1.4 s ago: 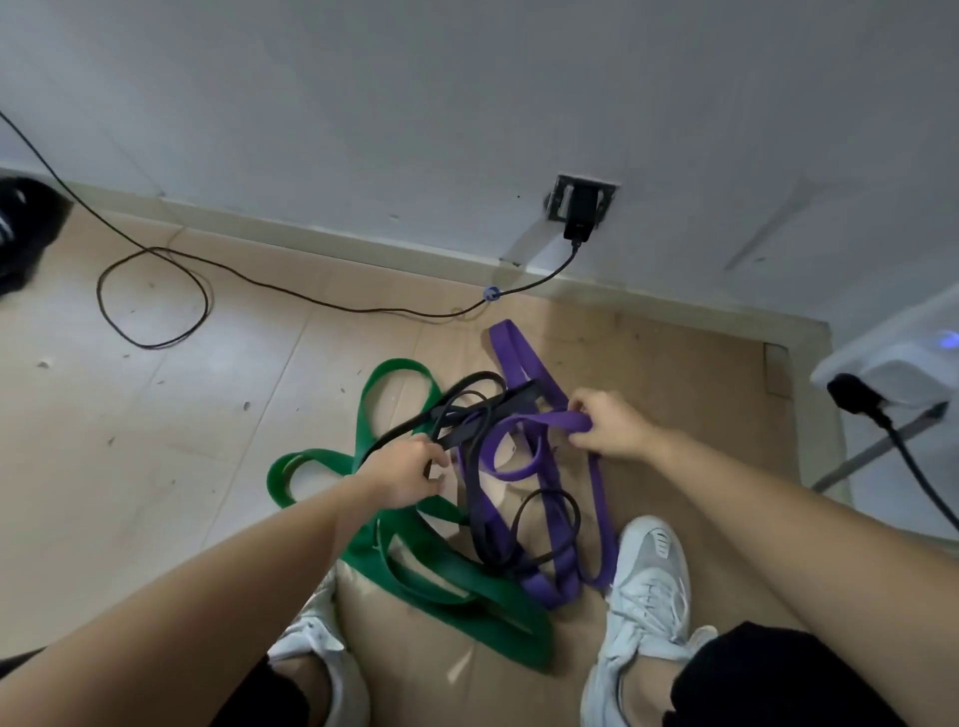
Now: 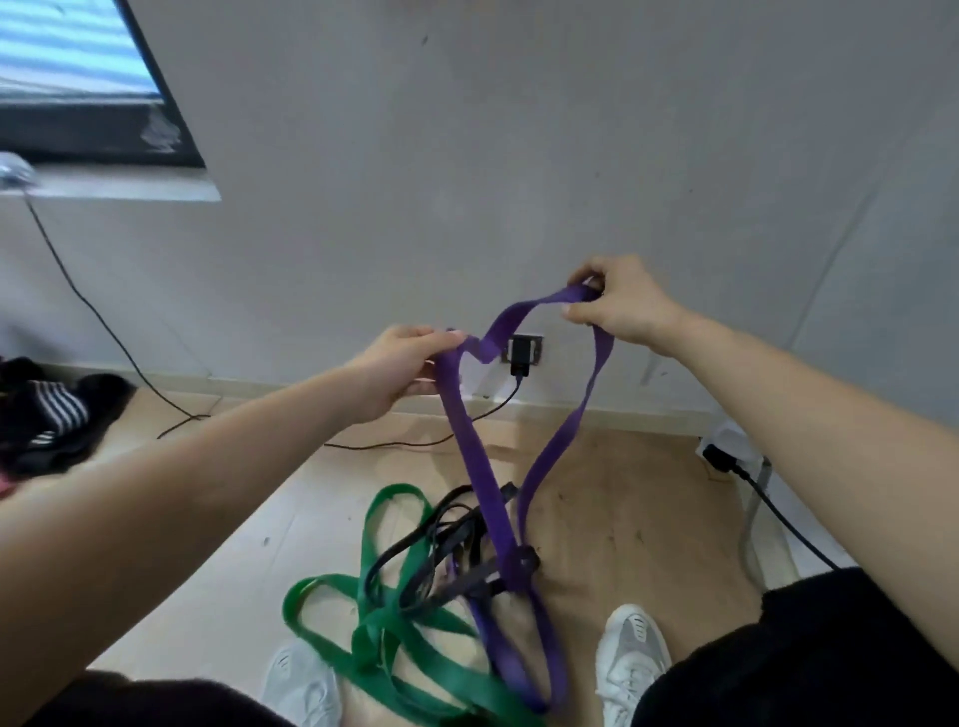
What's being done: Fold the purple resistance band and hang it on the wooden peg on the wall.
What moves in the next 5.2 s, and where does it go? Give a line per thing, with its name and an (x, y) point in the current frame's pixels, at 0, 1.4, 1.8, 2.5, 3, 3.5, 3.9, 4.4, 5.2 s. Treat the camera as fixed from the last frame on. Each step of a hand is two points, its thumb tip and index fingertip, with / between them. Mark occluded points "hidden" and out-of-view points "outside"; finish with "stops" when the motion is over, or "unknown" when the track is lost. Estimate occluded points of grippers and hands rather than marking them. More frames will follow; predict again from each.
purple resistance band: (487, 480) (440, 418) (487, 442) (467, 432) (494, 416) (490, 418) (481, 443) (496, 419) (495, 419)
left hand: (464, 341)/(465, 353) (334, 205)/(343, 211) (404, 341)/(404, 279) (430, 320)/(428, 314) (369, 306)/(373, 289) (455, 329)/(451, 316) (467, 320)/(455, 315) (436, 296)/(423, 297) (476, 321)/(471, 309)
right hand: (566, 314)/(571, 293) (401, 338)/(400, 326) (449, 340)/(455, 337) (452, 396)/(461, 382) (466, 309)/(478, 297) (460, 302)/(459, 282) (459, 367)/(462, 348) (473, 351)/(486, 342) (469, 344)/(466, 323)

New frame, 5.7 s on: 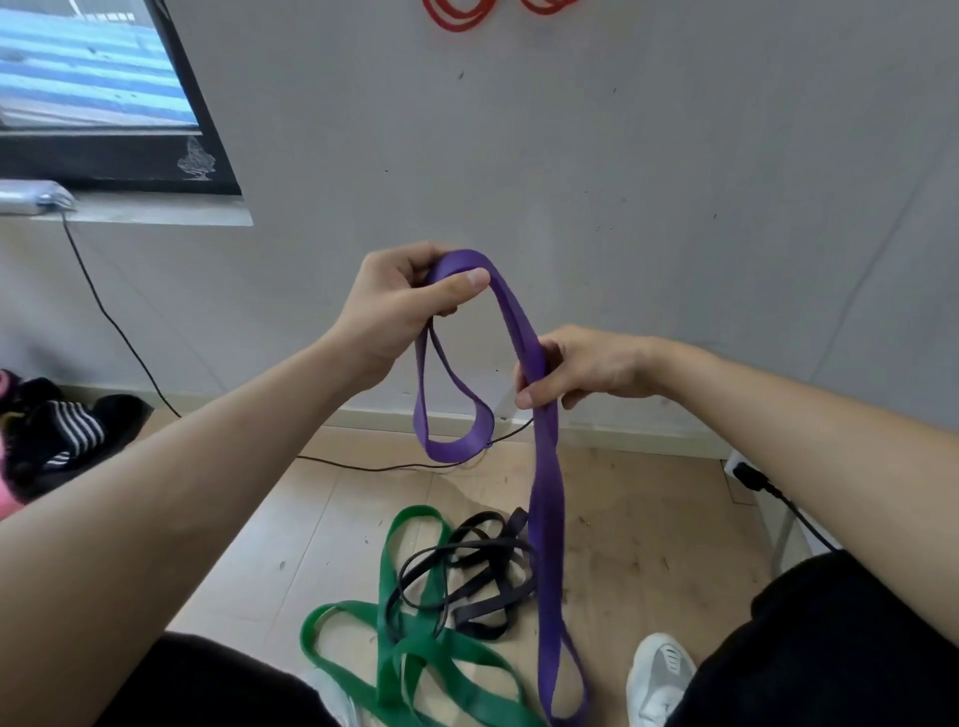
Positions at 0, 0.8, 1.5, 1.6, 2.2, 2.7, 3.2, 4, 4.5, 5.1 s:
purple resistance band: (544, 420) (535, 428) (510, 399) (503, 398) (513, 411) (502, 402) (517, 373) (515, 362) (476, 399) (512, 354)
left hand: (481, 278)/(478, 276) (535, 307)/(523, 293) (466, 279)/(462, 276) (475, 303)/(466, 289) (507, 298)/(496, 277) (522, 344)/(512, 315) (507, 373)/(510, 345) (527, 365)/(533, 344) (521, 376)/(513, 362) (526, 389)/(518, 347)
right hand: (517, 404)/(522, 395) (527, 330)/(532, 304) (546, 367)/(541, 346) (555, 344)/(548, 316) (518, 323)/(505, 260) (528, 270)/(502, 240) (551, 249)/(534, 217) (630, 193)/(628, 163) (538, 386)/(514, 296) (525, 308)/(529, 294)

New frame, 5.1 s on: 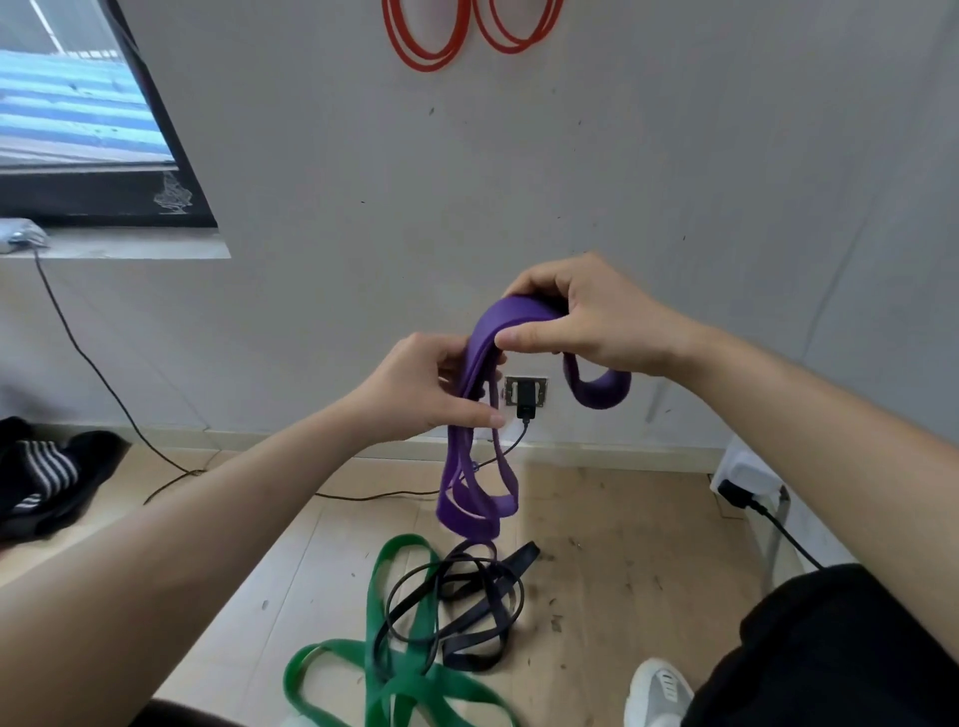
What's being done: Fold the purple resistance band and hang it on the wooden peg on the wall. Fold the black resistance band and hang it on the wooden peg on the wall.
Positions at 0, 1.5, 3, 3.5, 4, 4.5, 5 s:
purple resistance band: (487, 382) (517, 348) (587, 45) outside outside outside outside
left hand: (503, 417)/(494, 374) (479, 347)/(470, 333) outside outside outside outside (566, 110)/(571, 92)
right hand: (497, 338)/(502, 323) (607, 359)/(591, 349) outside outside outside outside (643, 71)/(637, 64)

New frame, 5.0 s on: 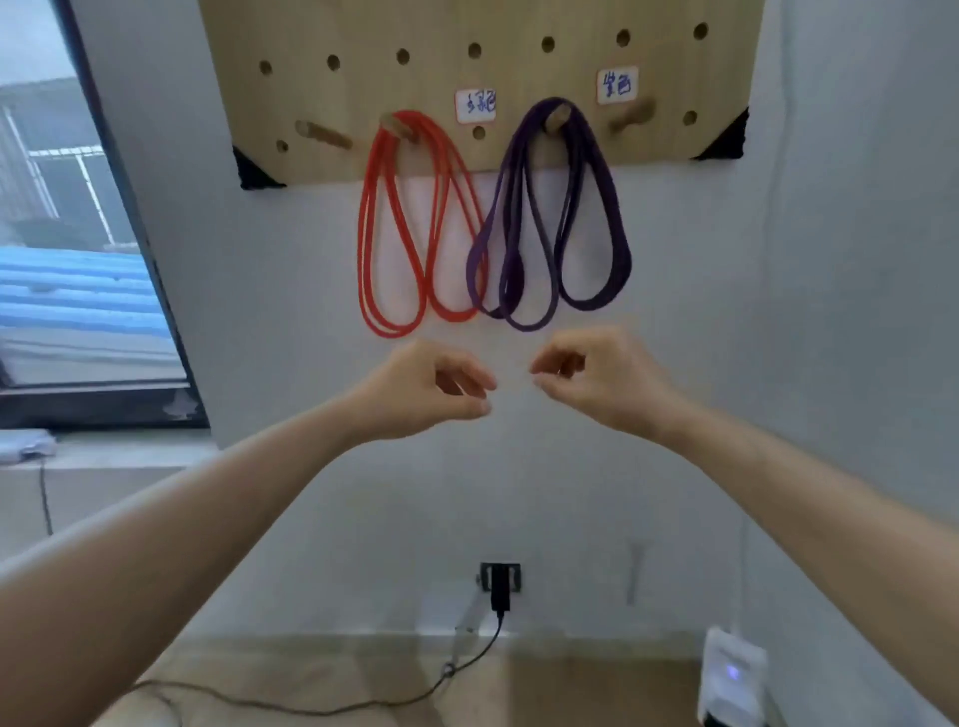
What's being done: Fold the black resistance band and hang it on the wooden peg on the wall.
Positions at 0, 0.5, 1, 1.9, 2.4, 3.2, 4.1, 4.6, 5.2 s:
black resistance band: outside outside outside outside (461, 724) outside outside outside outside
left hand: (487, 409)/(492, 391) outside outside (386, 659)/(384, 657) (360, 534)/(377, 530) (388, 565)/(407, 571) (378, 542)/(395, 546) (371, 518)/(395, 527) (313, 533)/(335, 540)
right hand: (541, 380)/(535, 377) outside outside (508, 635)/(513, 630) (519, 483)/(509, 493) (479, 562)/(483, 561) (462, 604)/(457, 604) (395, 662)/(394, 661) (436, 642)/(447, 622)

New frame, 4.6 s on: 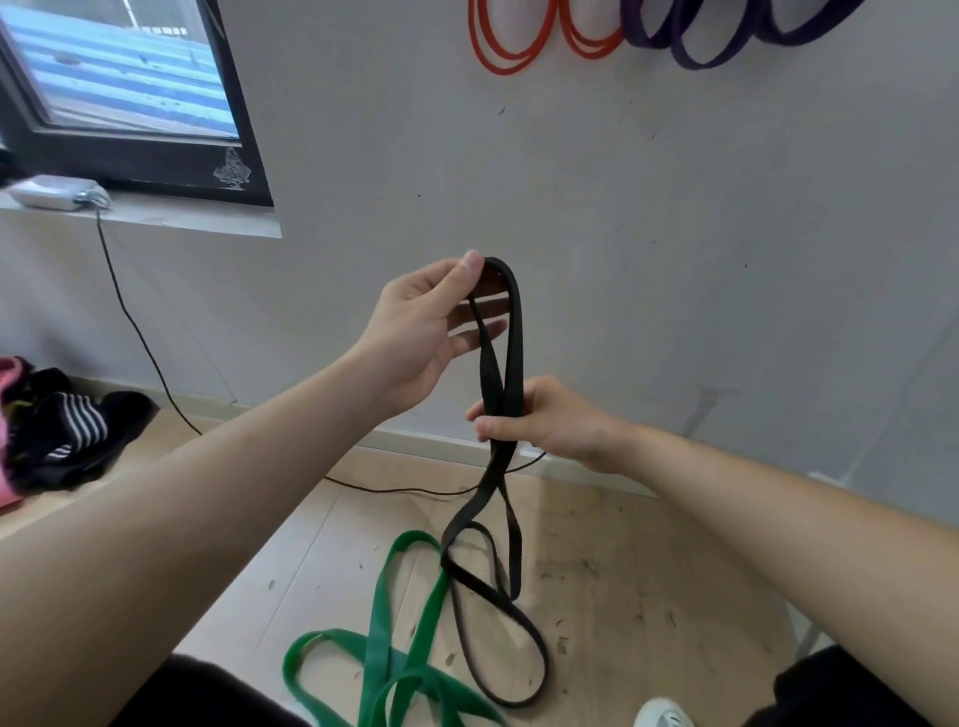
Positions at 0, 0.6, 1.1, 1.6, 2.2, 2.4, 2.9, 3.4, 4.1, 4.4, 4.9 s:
black resistance band: (494, 480) (523, 486) (542, 508) (510, 503) (542, 476) (546, 472) (531, 496) (522, 466) (506, 489) (509, 478) (506, 443)
left hand: (475, 262)/(499, 281) (399, 281)/(420, 299) (527, 399)/(529, 343) (527, 371)/(532, 370) (450, 310)/(460, 312) (460, 346)/(465, 341) (542, 367)/(530, 373) (492, 299)/(481, 312) (538, 377)/(527, 372) (531, 346)/(519, 349) (486, 355)/(471, 356)
right hand: (479, 423)/(475, 424) (528, 409)/(536, 397) (541, 393)/(531, 365) (532, 426)/(535, 417) (565, 379)/(560, 363) (577, 349)/(576, 329) (545, 386)/(543, 369) (534, 424)/(539, 417) (535, 393)/(527, 356) (532, 447)/(533, 442) (560, 382)/(552, 368)

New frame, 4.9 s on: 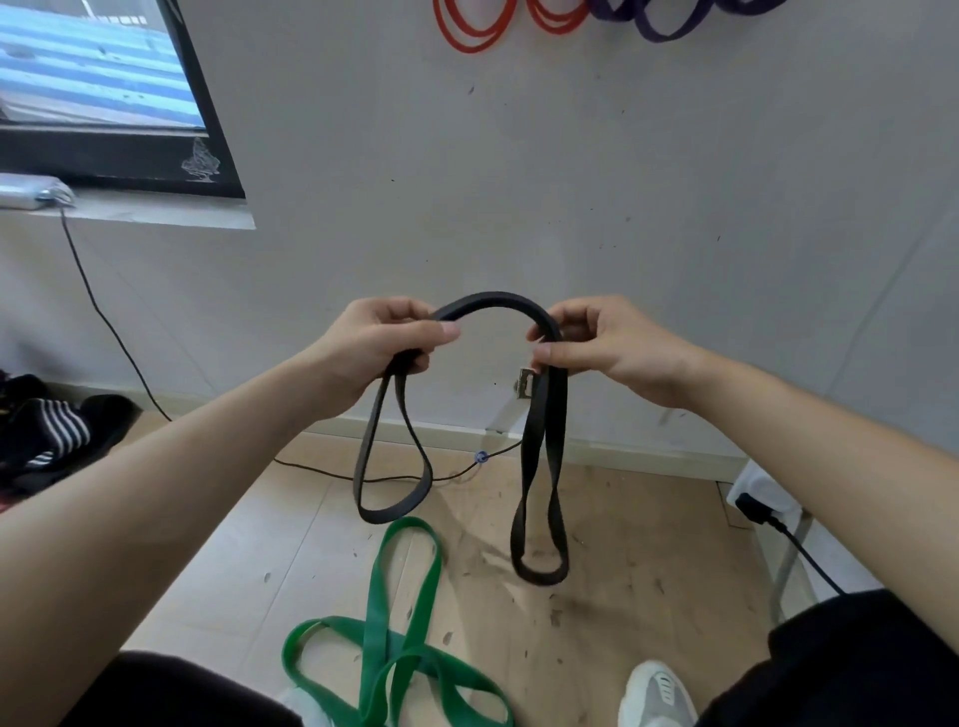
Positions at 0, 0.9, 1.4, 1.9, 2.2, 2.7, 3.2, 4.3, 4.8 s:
black resistance band: (487, 420) (479, 429) (495, 430) (498, 460) (478, 416) (487, 432) (485, 438) (486, 461) (470, 431)
left hand: (463, 333)/(449, 336) (470, 292)/(449, 308) (489, 359)/(489, 352) (488, 338)/(492, 335) (455, 281)/(464, 281) (484, 364)/(478, 350) (502, 325)/(493, 329) (504, 365)/(511, 347) (465, 289)/(468, 282)
right hand: (538, 358)/(530, 345) (508, 419)/(515, 416) (520, 410)/(522, 394) (524, 412)/(528, 393) (519, 428)/(521, 418) (541, 357)/(531, 335) (528, 420)/(526, 406) (517, 374)/(517, 370) (501, 424)/(499, 418)

